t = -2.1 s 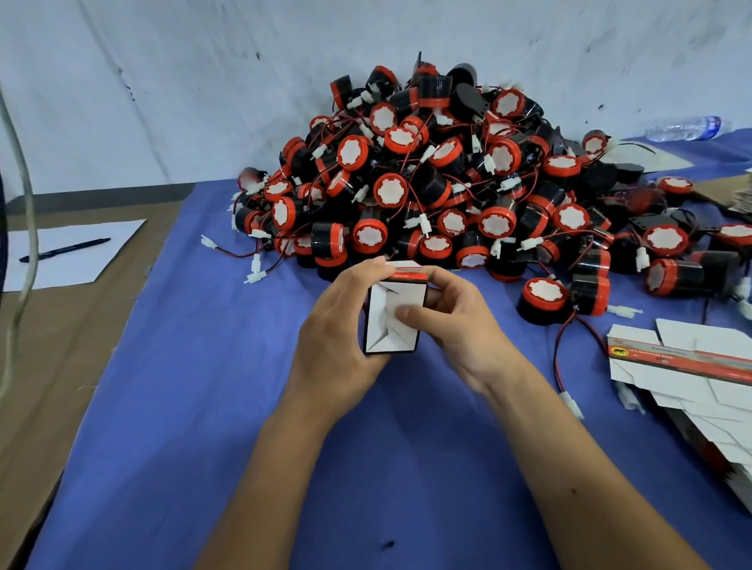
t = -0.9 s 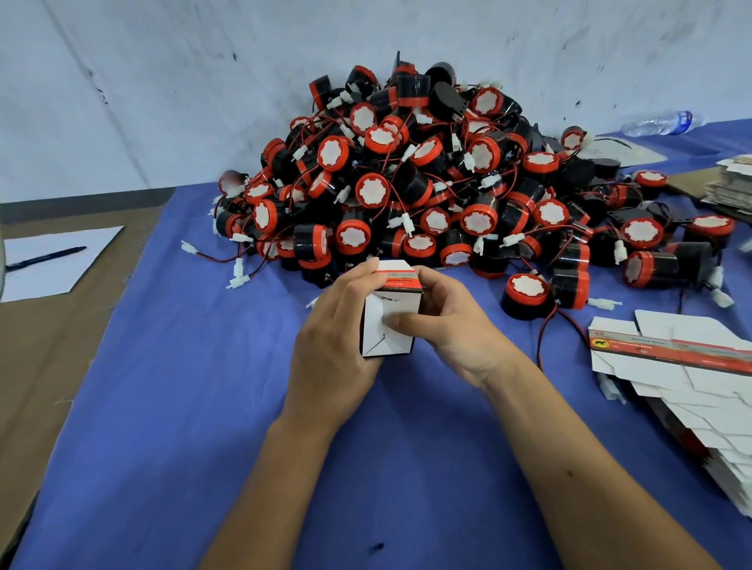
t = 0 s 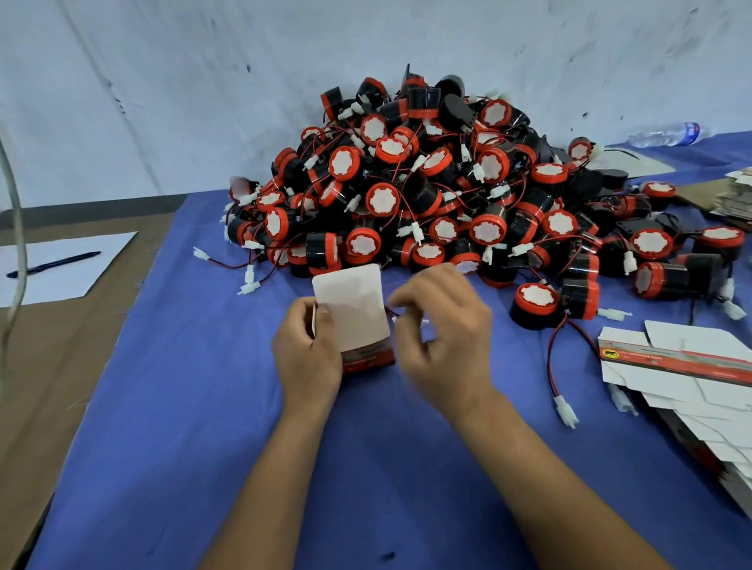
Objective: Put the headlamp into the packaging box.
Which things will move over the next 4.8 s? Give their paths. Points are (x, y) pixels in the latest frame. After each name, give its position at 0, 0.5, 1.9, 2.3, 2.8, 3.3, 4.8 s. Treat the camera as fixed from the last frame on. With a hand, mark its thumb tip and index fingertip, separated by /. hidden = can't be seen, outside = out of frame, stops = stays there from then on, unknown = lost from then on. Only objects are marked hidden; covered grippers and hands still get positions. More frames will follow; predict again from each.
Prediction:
red and white packaging box: (355, 322) (364, 321) (362, 345) (364, 326) (357, 333) (361, 342) (365, 292)
black and red headlamp: (428, 255) hidden (359, 316) (358, 326) (358, 326) hidden hidden
left hand: (322, 303)/(331, 313) (328, 332)/(332, 331) (327, 315)/(348, 317) (354, 312)/(349, 321) (355, 315)/(354, 313) (358, 328)/(369, 326) (353, 338)/(357, 336)
right hand: (414, 302)/(399, 306) (421, 296)/(419, 249) (376, 321)/(338, 284) (402, 261)/(417, 268) (392, 294)/(387, 294) (379, 308)/(375, 297) (353, 313)/(358, 326)

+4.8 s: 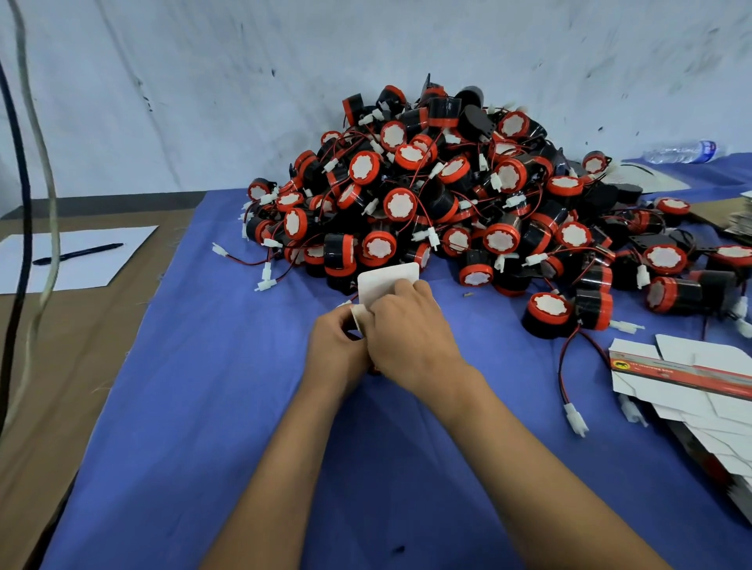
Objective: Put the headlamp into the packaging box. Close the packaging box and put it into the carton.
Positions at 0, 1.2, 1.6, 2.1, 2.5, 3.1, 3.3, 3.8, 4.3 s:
red and white packaging box: (381, 294) (386, 301) (404, 320) (405, 328) (399, 346) (401, 349) (403, 350) (397, 347) (393, 345)
left hand: (367, 338)/(371, 336) (396, 358)/(391, 312) (389, 356)/(389, 306) (373, 313)/(392, 309) (384, 343)/(391, 322) (403, 364)/(392, 345) (403, 364)/(396, 338) (394, 374)/(394, 307) (379, 341)/(382, 334)
right hand: (370, 313)/(373, 326) (382, 340)/(379, 353) (479, 273)/(465, 278) (413, 320)/(406, 298) (406, 349)/(400, 321) (404, 368)/(403, 332) (403, 370)/(402, 331) (409, 347)/(388, 321) (412, 335)/(407, 328)

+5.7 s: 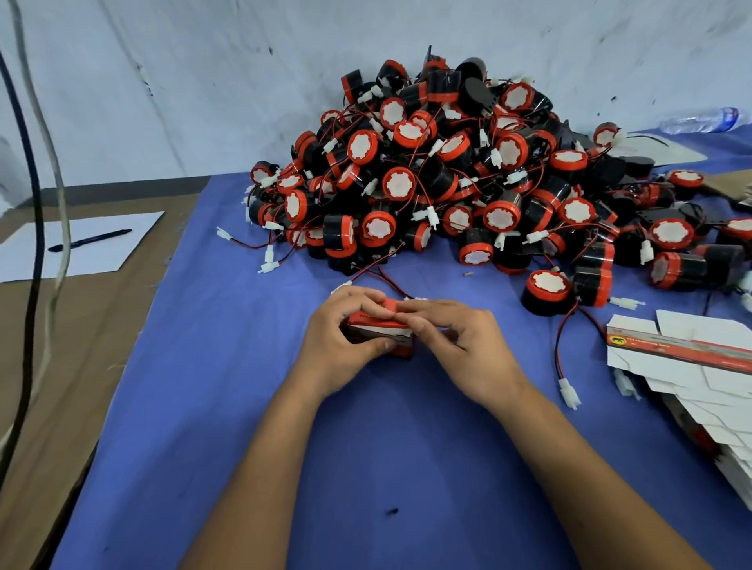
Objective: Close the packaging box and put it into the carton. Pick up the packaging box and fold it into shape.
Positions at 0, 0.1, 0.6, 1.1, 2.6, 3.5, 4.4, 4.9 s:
red and white packaging box: (683, 350) (683, 350) (683, 350) (683, 350) (683, 350) (633, 340) (435, 265) (406, 277)
left hand: (393, 345)/(391, 315) (393, 345)/(391, 315) (403, 339)/(398, 315) (383, 337)/(393, 314) outside (619, 320)/(624, 313) (471, 304)/(420, 233) (390, 306)/(393, 269)
right hand: (413, 320)/(397, 312) (410, 318)/(397, 310) (403, 329)/(405, 324) (404, 340)/(404, 335) outside (627, 362)/(664, 350) (485, 267)/(470, 232) (411, 304)/(407, 284)

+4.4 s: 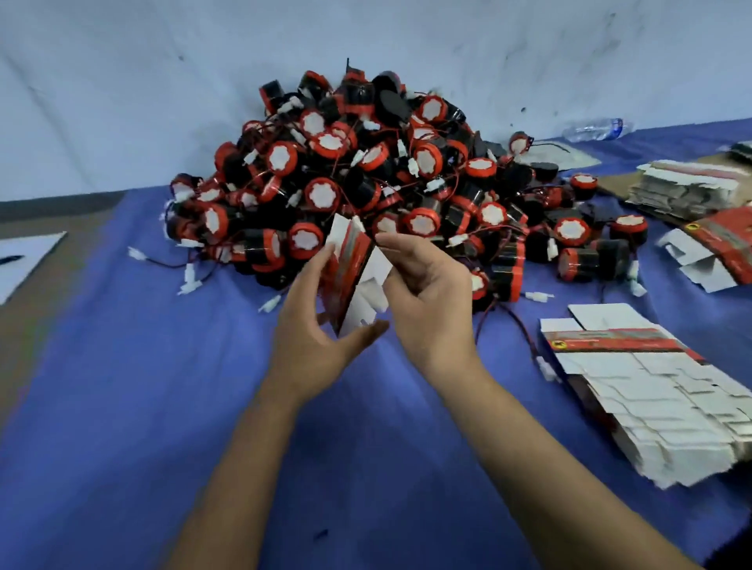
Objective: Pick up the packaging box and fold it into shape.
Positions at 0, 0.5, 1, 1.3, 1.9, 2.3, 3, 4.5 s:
red and white packaging box: (353, 276) (330, 289) (332, 278) (333, 318) (317, 311) (307, 302) (278, 303) (347, 294)
left hand: (386, 313)/(335, 245) (314, 320)/(313, 282) (316, 299)/(302, 264) (345, 359)/(293, 256) (311, 304)/(290, 258) (292, 284)/(290, 259) (254, 277)/(261, 272) (312, 299)/(317, 260)
right hand: (399, 275)/(381, 242) (336, 316)/(330, 296) (333, 318)/(351, 253) (359, 332)/(340, 330) (328, 349)/(302, 306) (308, 331)/(315, 278) (304, 334)/(298, 282) (341, 293)/(341, 284)

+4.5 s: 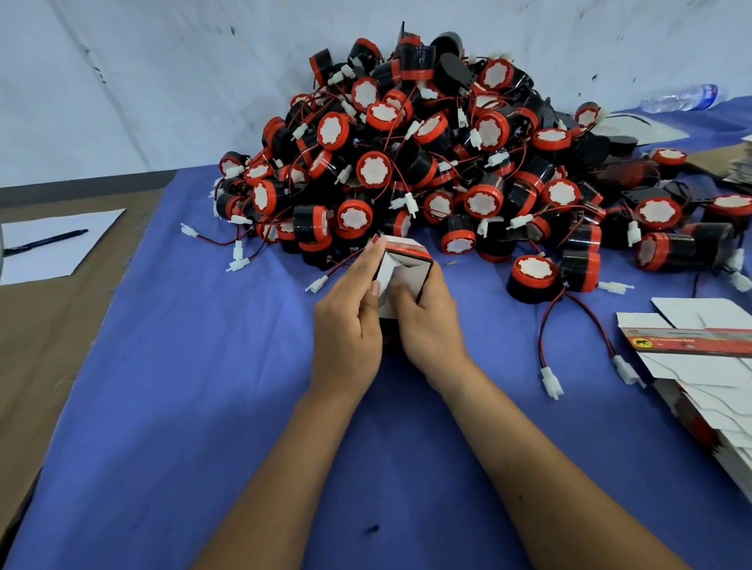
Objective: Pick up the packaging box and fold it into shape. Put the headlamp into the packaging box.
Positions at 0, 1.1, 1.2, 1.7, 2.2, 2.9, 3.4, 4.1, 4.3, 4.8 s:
red and white packaging box: (402, 275) (358, 286) (362, 286) (364, 293) (308, 284) (389, 333) (386, 325) (381, 301) (381, 300) (368, 275)
black and red headlamp: (457, 236) (457, 236) (457, 236) (420, 252) (387, 266) (345, 247) (364, 288) (368, 305) (369, 304) (375, 304)
left hand: (367, 279)/(374, 237) (322, 294)/(331, 296) (324, 298)/(336, 293) (328, 303)/(338, 292) (277, 305)/(280, 296) (357, 300)/(360, 290) (367, 309)/(369, 297) (370, 296)/(366, 275) (371, 293)/(364, 273) (391, 330)/(379, 292)
right hand: (396, 274)/(396, 265) (414, 271)/(401, 267) (433, 269)/(433, 241) (409, 259)/(423, 220) (386, 287)/(375, 243) (331, 284)/(349, 238) (368, 309)/(361, 260) (413, 295)/(407, 267) (432, 287)/(427, 284) (379, 291)/(386, 292)

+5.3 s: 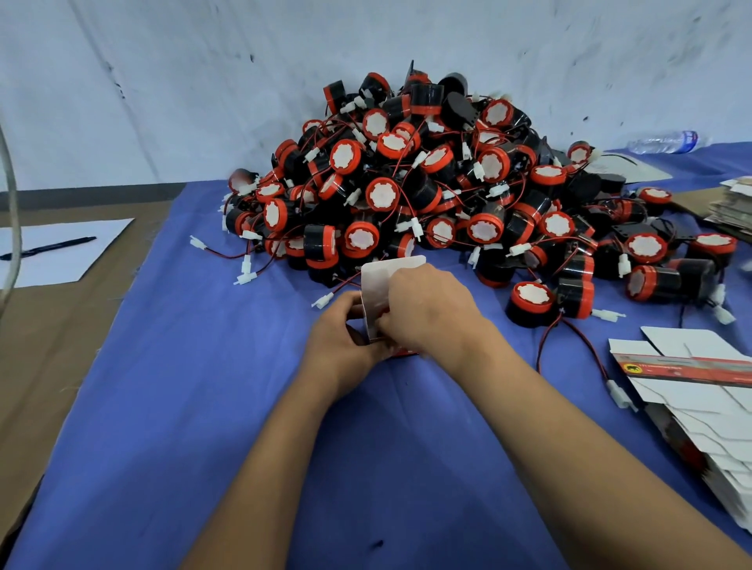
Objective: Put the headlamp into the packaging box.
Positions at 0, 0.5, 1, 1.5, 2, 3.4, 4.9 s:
red and white packaging box: (382, 300) (395, 310) (387, 312) (380, 287) (383, 280) (383, 294) (392, 333)
left hand: (402, 344)/(386, 303) (389, 311)/(381, 305) (392, 309)/(382, 310) (384, 317)/(376, 321) (379, 316)/(382, 317) (396, 351)/(389, 312) (372, 327)/(383, 307)
right hand: (390, 313)/(401, 312) (436, 299)/(412, 324) (422, 294)/(421, 300) (392, 308)/(399, 303) (362, 313)/(373, 320) (377, 325)/(377, 336) (399, 344)/(391, 307)

